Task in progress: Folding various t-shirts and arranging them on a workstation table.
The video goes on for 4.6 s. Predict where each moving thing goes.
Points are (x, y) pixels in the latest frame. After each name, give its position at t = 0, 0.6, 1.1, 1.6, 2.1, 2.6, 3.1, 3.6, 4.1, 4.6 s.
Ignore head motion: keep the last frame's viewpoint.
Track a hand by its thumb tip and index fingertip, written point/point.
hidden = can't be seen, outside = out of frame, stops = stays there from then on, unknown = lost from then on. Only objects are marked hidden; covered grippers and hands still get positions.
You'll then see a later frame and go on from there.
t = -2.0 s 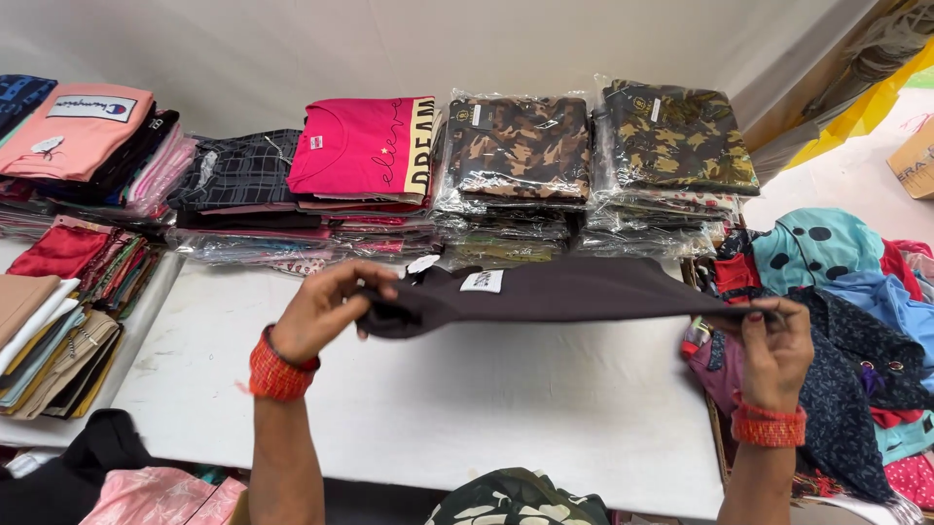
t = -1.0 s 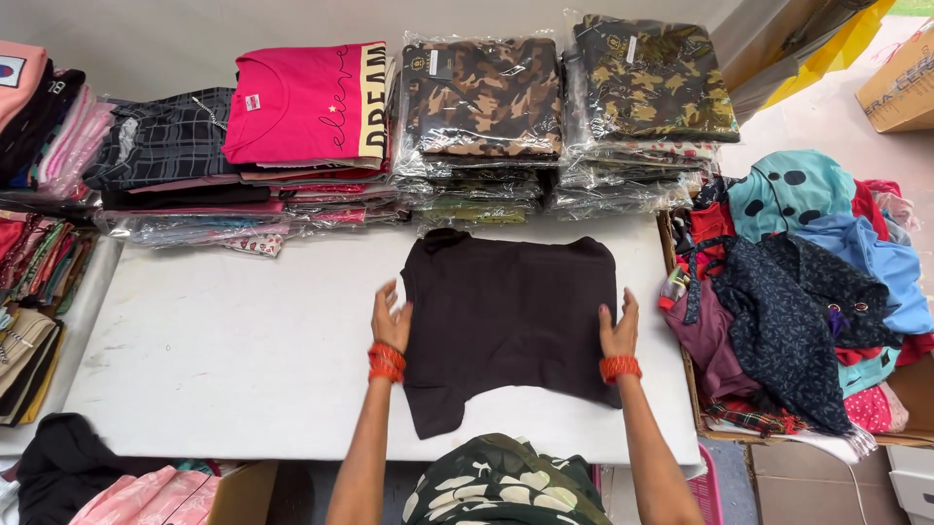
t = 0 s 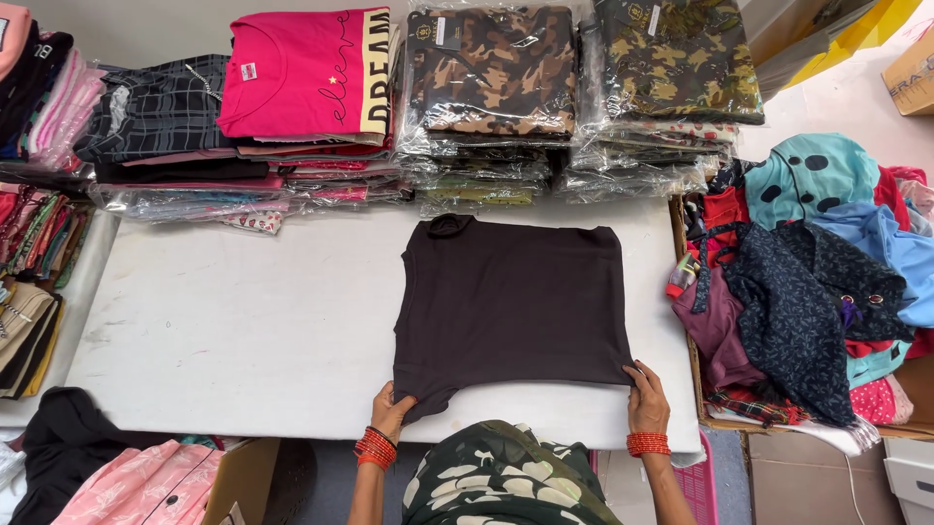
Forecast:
dark t-shirt with red and white DSQUARED logo: (511, 306) (511, 335) stops
left hand: (416, 399)/(415, 382) (406, 430)/(403, 407) (454, 365)/(448, 343) (428, 373)/(419, 343) (495, 345)/(494, 315) (451, 270)/(447, 249) (441, 263)/(444, 236) (448, 280)/(434, 256) (431, 276)/(425, 254) (466, 378)/(457, 346)
right hand: (636, 388)/(627, 367) (644, 414)/(634, 396) (559, 379)/(564, 349) (607, 371)/(630, 343) (500, 364)/(503, 328) (577, 271)/(586, 245) (588, 264)/(597, 238) (550, 286)/(558, 256) (591, 277)/(606, 250) (528, 376)/(542, 342)

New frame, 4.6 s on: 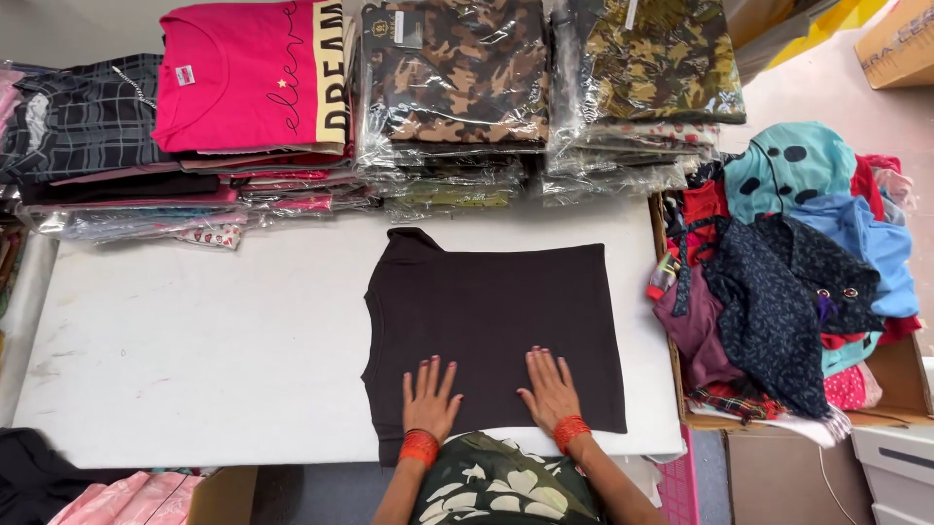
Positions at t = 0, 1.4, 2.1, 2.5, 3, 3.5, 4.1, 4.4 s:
left hand: (457, 392)/(447, 359) (434, 435)/(415, 406) (413, 453)/(374, 451) (403, 450)/(389, 433) (394, 333)/(389, 321) (381, 378)/(376, 374) (383, 382)/(376, 381) (384, 384)/(377, 382)
right hand: (521, 386)/(534, 350) (545, 430)/(559, 392) (627, 438)/(625, 419) (629, 424)/(627, 417) (605, 343)/(605, 340) (603, 374)/(619, 336) (609, 378)/(629, 355) (615, 387)/(632, 368)

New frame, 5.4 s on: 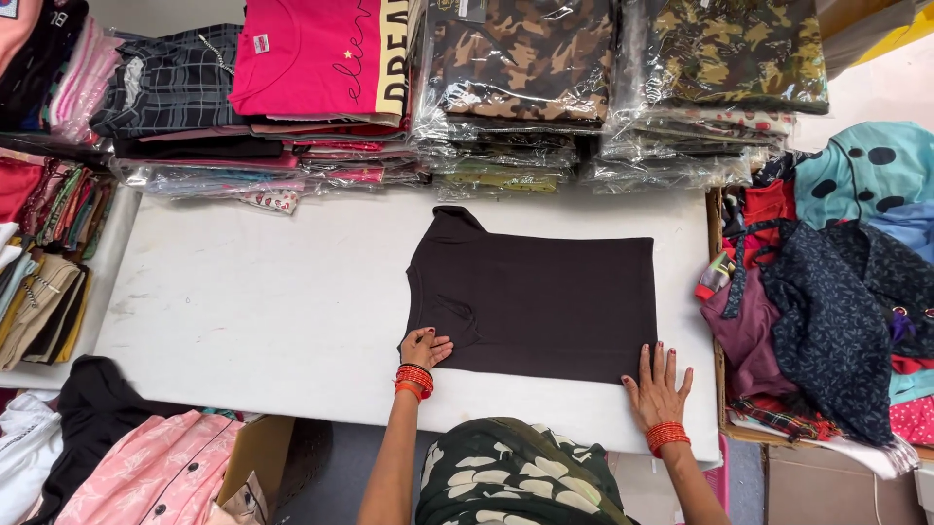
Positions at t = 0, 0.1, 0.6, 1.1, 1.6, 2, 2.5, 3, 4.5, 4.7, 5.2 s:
dark t-shirt with red and white DSQUARED logo: (531, 305) (531, 305) (536, 314) (531, 310) (534, 307) (529, 320) (534, 329) (524, 322) stops
left hand: (433, 330)/(435, 329) (433, 325)/(434, 321) (433, 250)/(437, 221) (445, 232)/(428, 214) (448, 234)/(438, 220) (428, 313)/(432, 302) (414, 333)/(429, 325) (415, 281)/(402, 261) (440, 264)/(433, 240) (473, 279)/(461, 252) (489, 301)/(464, 264)
right hand: (625, 375)/(647, 344) (614, 368)/(637, 337) (637, 275)/(630, 239) (630, 262)/(625, 235) (635, 268)/(638, 260) (642, 326)/(640, 318) (659, 335)/(649, 327) (636, 303)/(654, 303) (619, 278)/(644, 264) (532, 311)/(550, 273) (622, 298)/(649, 273)

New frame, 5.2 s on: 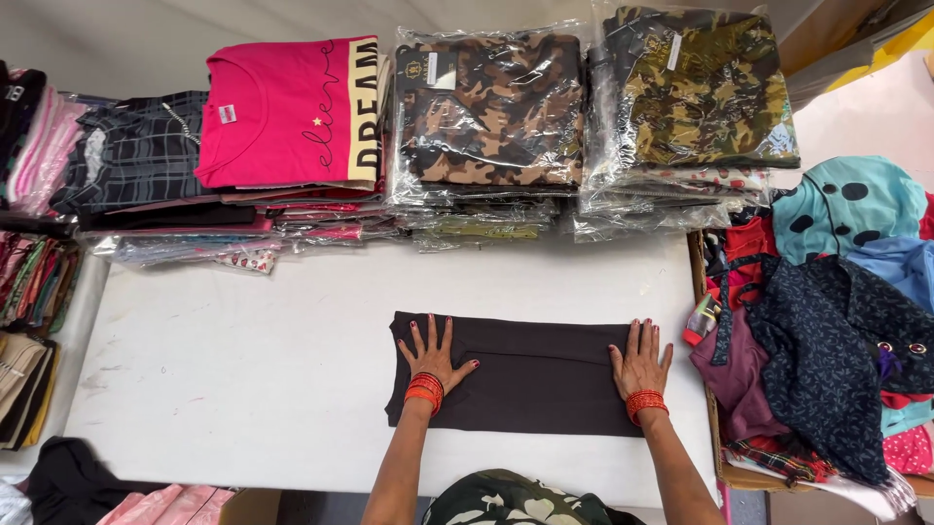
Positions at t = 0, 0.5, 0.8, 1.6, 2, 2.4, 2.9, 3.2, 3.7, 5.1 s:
dark t-shirt with red and white DSQUARED logo: (522, 375) (522, 375) (522, 375) (520, 375) (516, 375) (445, 382) stops
left hand: (478, 359)/(450, 319) (469, 385)/(446, 352) (462, 383)/(447, 354) (482, 429)/(477, 400) (496, 376)/(499, 356) (446, 383)/(470, 371) (353, 467)/(376, 459) (359, 454)/(377, 445) (446, 376)/(440, 342) (434, 398)/(431, 376)
right hand: (613, 346)/(638, 318) (634, 385)/(663, 375) (624, 386)/(654, 381) (626, 357)/(644, 373) (624, 342)/(626, 357) (489, 335)/(495, 337) (411, 359)/(422, 356) (401, 373)/(414, 366) (480, 425)/(489, 384) (487, 400)/(495, 371)

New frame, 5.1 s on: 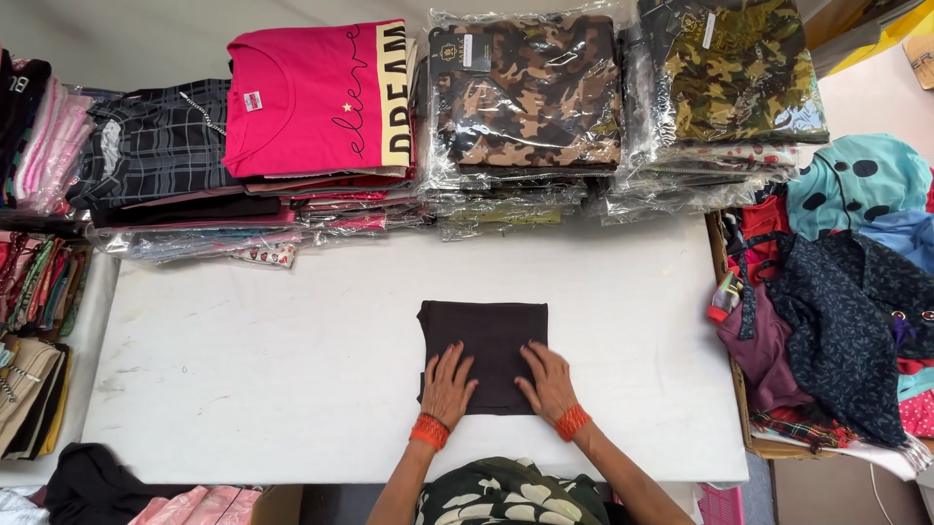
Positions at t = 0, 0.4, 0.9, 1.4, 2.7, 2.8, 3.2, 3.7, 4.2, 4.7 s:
dark t-shirt with red and white DSQUARED logo: (485, 357) (488, 354) (489, 355) (489, 355) (449, 383) (457, 398) (467, 364) (468, 365) stops
left hand: (469, 375)/(464, 354) (444, 399)/(444, 390) (455, 398)/(449, 388) (470, 392)/(460, 361) (440, 367)/(466, 371) (440, 366)/(462, 365) (462, 356)/(459, 331) (404, 334)/(427, 333) (417, 368)/(413, 349) (416, 380)/(401, 361)
right hand: (521, 376)/(529, 347) (546, 410)/(549, 401) (546, 409)/(546, 390) (527, 403)/(531, 367) (487, 425)/(475, 422) (488, 445)/(476, 446) (515, 426)/(498, 424) (512, 424)/(498, 424) (535, 351)/(556, 335) (534, 356)/(551, 337)

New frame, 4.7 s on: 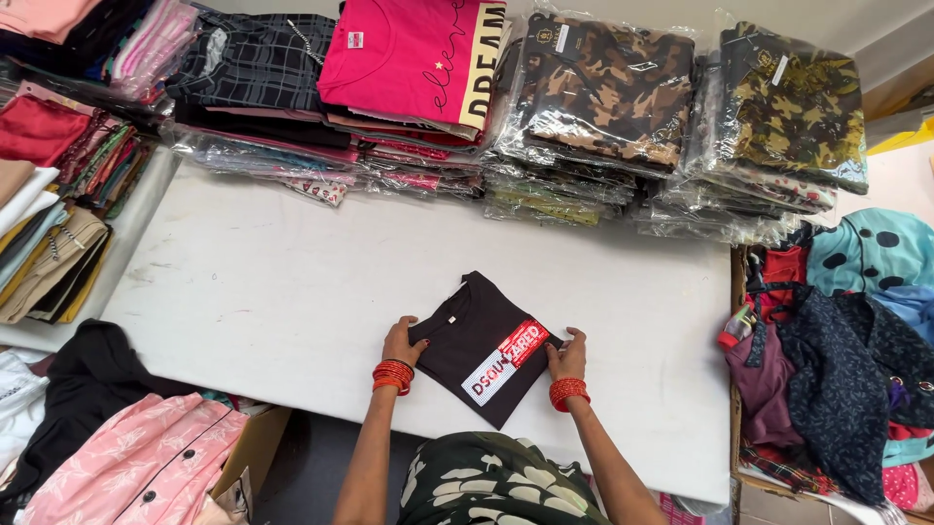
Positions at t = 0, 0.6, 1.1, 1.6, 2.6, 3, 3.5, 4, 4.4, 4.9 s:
dark t-shirt with red and white DSQUARED logo: (483, 347) (475, 342) (487, 348) (476, 351) (472, 347) (533, 343) (564, 349) stops
left hand: (428, 343)/(418, 322) (396, 344)/(394, 330) (423, 350)/(419, 324) (510, 404)/(504, 367) (495, 417)/(447, 394) (577, 404)/(532, 384) (568, 397)/(558, 373) (529, 379)/(525, 352) (494, 340)/(482, 323) (542, 353)/(533, 343)
right hand: (547, 346)/(566, 333) (491, 419)/(494, 413) (497, 408)/(500, 391) (510, 373)/(516, 338) (536, 338)/(542, 344) (587, 309)/(597, 309) (586, 346)/(605, 320) (582, 386)/(600, 354) (605, 419)/(624, 393) (607, 419)/(624, 395)

